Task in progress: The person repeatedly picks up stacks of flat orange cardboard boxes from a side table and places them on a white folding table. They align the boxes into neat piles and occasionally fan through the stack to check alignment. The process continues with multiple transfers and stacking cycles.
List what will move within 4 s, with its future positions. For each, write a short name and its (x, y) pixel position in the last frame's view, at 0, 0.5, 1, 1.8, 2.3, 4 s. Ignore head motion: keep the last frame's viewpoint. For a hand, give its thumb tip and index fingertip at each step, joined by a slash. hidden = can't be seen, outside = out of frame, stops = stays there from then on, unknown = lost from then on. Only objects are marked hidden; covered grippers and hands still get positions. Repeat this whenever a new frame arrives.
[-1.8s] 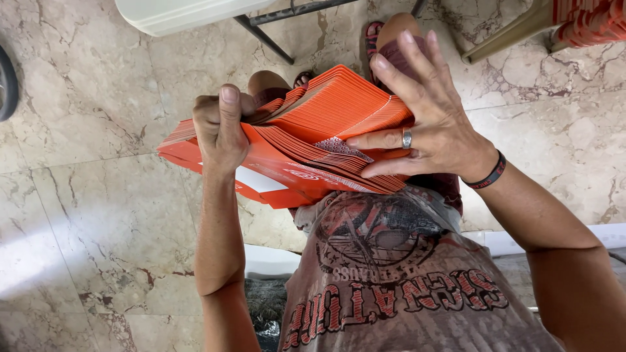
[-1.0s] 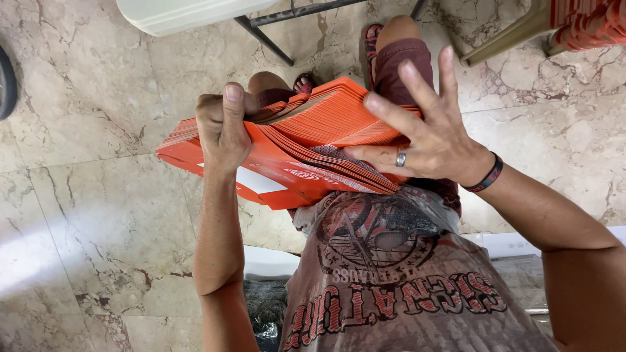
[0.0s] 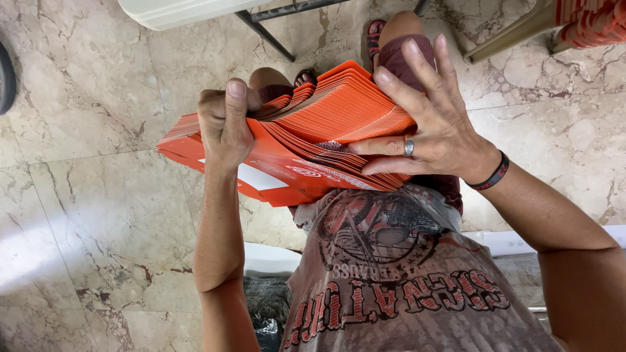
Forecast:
stack of flat orange cardboard boxes: (291, 139) (292, 139) (288, 141) (320, 114) (320, 115) (313, 114)
left hand: (236, 82)/(240, 125) (237, 83)/(246, 126) (252, 70)/(269, 106) (371, 31)/(344, 35) (375, 33)/(349, 24) (436, 77)/(428, 8)
right hand: (359, 171)/(351, 143) (361, 168)/(352, 142) (372, 140)/(365, 128) (578, 10)/(593, 10) outside unknown

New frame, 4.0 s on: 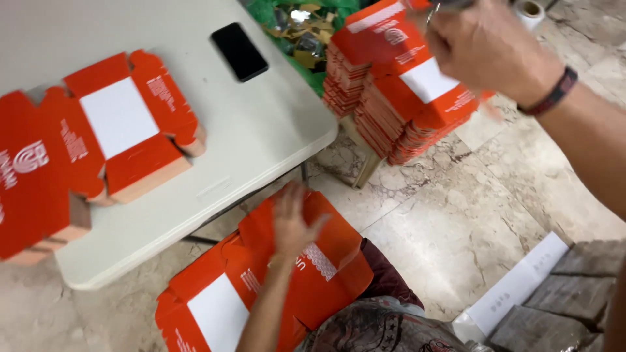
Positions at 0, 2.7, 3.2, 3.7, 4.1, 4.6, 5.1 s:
stack of flat orange cardboard boxes: (259, 279) (245, 287) (246, 286) (255, 280) (259, 283) (268, 297) (171, 190)
left hand: (330, 215)/(302, 183) outside outside/(175, 349) (179, 337)/(165, 347) (188, 325)/(181, 319) (205, 345)/(191, 339) (70, 317)/(11, 323)

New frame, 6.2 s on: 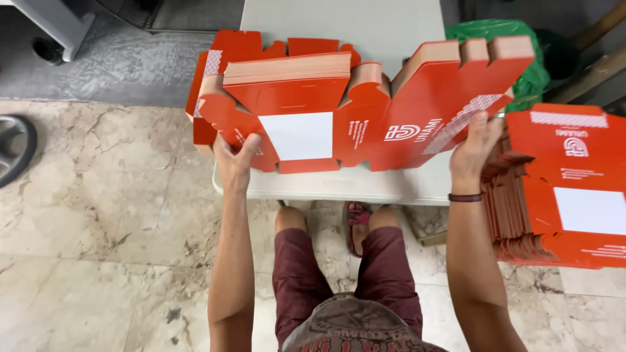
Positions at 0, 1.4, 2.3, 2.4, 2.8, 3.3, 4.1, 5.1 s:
stack of flat orange cardboard boxes: (357, 115) (352, 120) (268, 60) (267, 65) (278, 82) stops
left hand: (260, 137)/(246, 127) (261, 154)/(226, 130) (169, 50)/(173, 38) (176, 55)/(178, 46) (186, 84)/(195, 78) (208, 66)/(198, 77) (207, 68)/(189, 88) (306, 146)/(319, 149)
right hand: (485, 107)/(489, 85) (473, 130)/(486, 107) (362, 49)/(366, 55) (357, 54)/(361, 59) (357, 76)/(363, 85) (352, 53)/(361, 85) (344, 61)/(360, 82) (307, 26)/(328, 40)

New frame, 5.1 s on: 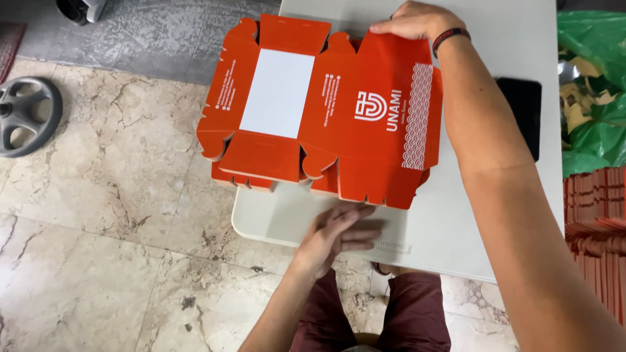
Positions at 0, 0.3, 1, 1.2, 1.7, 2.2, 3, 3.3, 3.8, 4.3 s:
stack of flat orange cardboard boxes: (325, 106) (324, 107) (330, 100) (334, 104) (326, 107) (328, 106) (320, 109) (325, 121) (327, 127) (326, 129)
left hand: (355, 213)/(368, 206) (367, 211)/(372, 209) (219, 197)/(212, 189) (244, 195)/(201, 160) (243, 187)/(219, 164) (247, 185)/(234, 169) (233, 177)/(228, 168) (229, 198)/(228, 176) (224, 190)/(221, 176) (226, 184)/(213, 160)
right hand: (369, 28)/(395, 47) (372, 25)/(383, 51) (348, 14)/(356, 18) (301, 20)/(317, 31) (284, 25)/(292, 27) (287, 29)/(295, 27) (310, 25)/(319, 3) (485, 161)/(477, 139) (425, 186)/(427, 170) (425, 188)/(431, 173)

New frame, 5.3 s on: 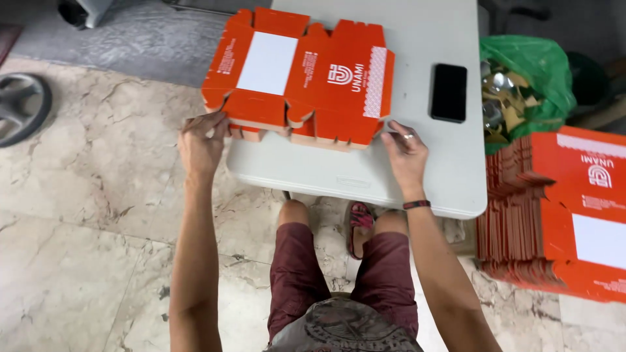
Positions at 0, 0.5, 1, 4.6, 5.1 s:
stack of flat orange cardboard boxes: (301, 76) (300, 78) (300, 76) (284, 80) (284, 80)
stack of flat orange cardboard boxes: (587, 205) (587, 205) (587, 205) outside outside
right hand: (383, 134)/(392, 122) (381, 128)/(389, 114) (363, 147)/(374, 131) outside outside

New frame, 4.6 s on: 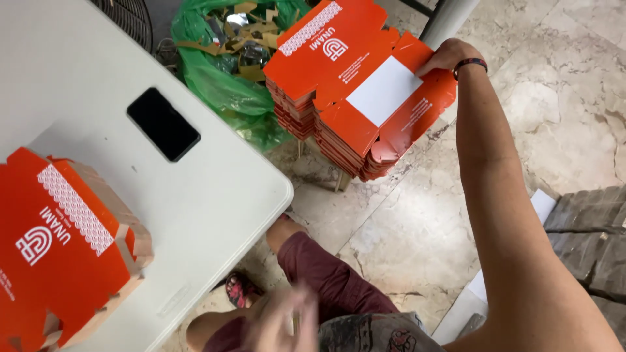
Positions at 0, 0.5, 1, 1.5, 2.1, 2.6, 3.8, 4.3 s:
stack of flat orange cardboard boxes: (362, 73) (359, 68) (362, 66) (386, 128) (391, 198) (383, 221) (58, 290) (19, 314)
right hand: (418, 75)/(437, 70) (415, 76)/(440, 56) (420, 45)/(433, 48) (432, 139)/(440, 150) (484, 188)/(470, 198) (427, 137)/(431, 143) (236, 135)/(224, 123) (152, 157)/(161, 120)

